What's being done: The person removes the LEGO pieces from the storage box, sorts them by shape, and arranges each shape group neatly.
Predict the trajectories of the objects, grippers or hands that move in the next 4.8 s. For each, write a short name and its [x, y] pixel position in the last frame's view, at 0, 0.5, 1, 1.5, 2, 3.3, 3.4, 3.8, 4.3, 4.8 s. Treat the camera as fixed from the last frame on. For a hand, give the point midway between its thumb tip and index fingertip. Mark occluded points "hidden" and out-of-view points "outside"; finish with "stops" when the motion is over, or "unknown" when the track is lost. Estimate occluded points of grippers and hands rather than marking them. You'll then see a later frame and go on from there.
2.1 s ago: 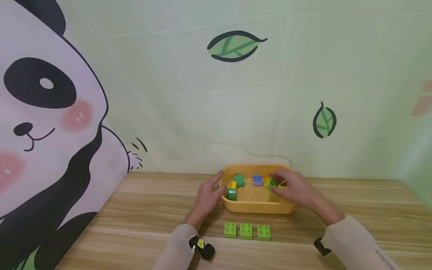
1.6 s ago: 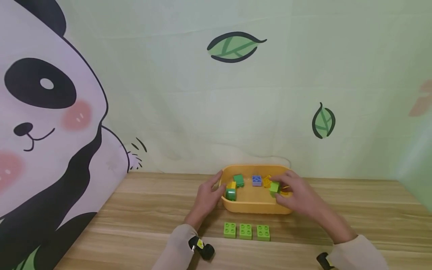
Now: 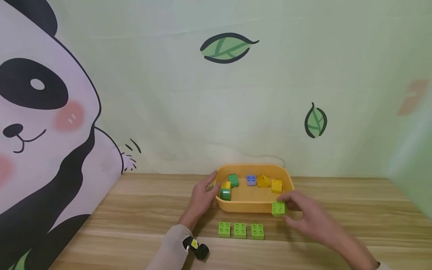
lime green square brick: [278, 208] [277, 218] [275, 224] [273, 230] stops
right hand: [272, 203] [270, 214] [269, 219] [267, 224] [267, 225] [267, 226] [267, 226] [268, 220] [265, 209] [261, 188]

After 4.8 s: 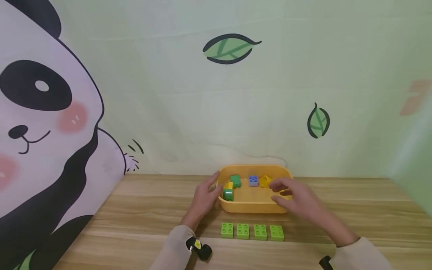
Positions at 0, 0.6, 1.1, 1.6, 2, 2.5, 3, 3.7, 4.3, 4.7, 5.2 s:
yellow curved brick: [265, 181] [265, 181] [265, 181] [265, 181] [265, 181] [265, 181] [265, 183] [265, 179] [259, 180] [255, 187] [249, 199]
right hand: [264, 188] [261, 179] [259, 177] [260, 177] [260, 176] [258, 176] [258, 179] [258, 175] [251, 178] [247, 184] [241, 194]

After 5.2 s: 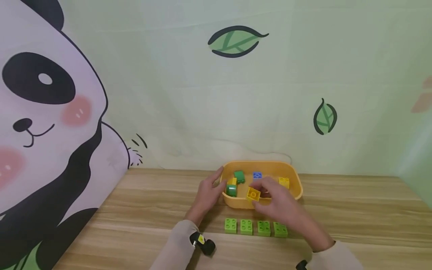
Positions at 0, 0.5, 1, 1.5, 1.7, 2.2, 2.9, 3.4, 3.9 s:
yellow curved brick: [253, 195] [248, 207] [245, 212] [238, 223] [235, 229] [231, 236] [229, 243] stops
right hand: [245, 190] [241, 199] [238, 205] [231, 217] [229, 222] [223, 230] [223, 236] stops

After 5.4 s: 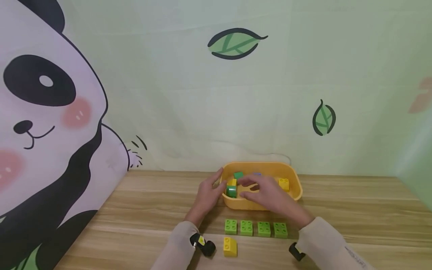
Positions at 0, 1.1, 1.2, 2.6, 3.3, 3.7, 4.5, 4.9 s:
dark green curved brick: [232, 191] [231, 193] [232, 193] [241, 191] [246, 184] [248, 192] [251, 216] [251, 228]
right hand: [234, 185] [228, 187] [228, 187] [236, 185] [241, 181] [243, 187] [244, 209] [242, 221]

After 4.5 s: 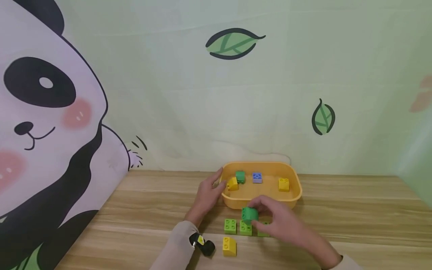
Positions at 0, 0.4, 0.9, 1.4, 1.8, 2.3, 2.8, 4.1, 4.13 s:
dark green curved brick: [250, 215] [250, 227] [250, 236] [248, 240] [246, 243] [245, 246] stops
right hand: [244, 209] [241, 221] [242, 229] [242, 233] [239, 236] stops

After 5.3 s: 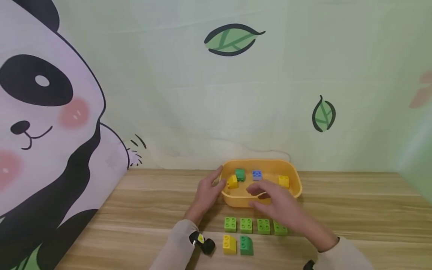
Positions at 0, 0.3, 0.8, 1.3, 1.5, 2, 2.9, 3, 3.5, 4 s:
yellow curved brick: [232, 181] [232, 181] [232, 181] [232, 181] [232, 181] [232, 182] [239, 185] [239, 184] [244, 181] [245, 182]
right hand: [242, 193] [242, 185] [237, 177] [231, 174] [229, 175] [228, 178] [233, 180] [234, 179] [238, 178] [241, 179]

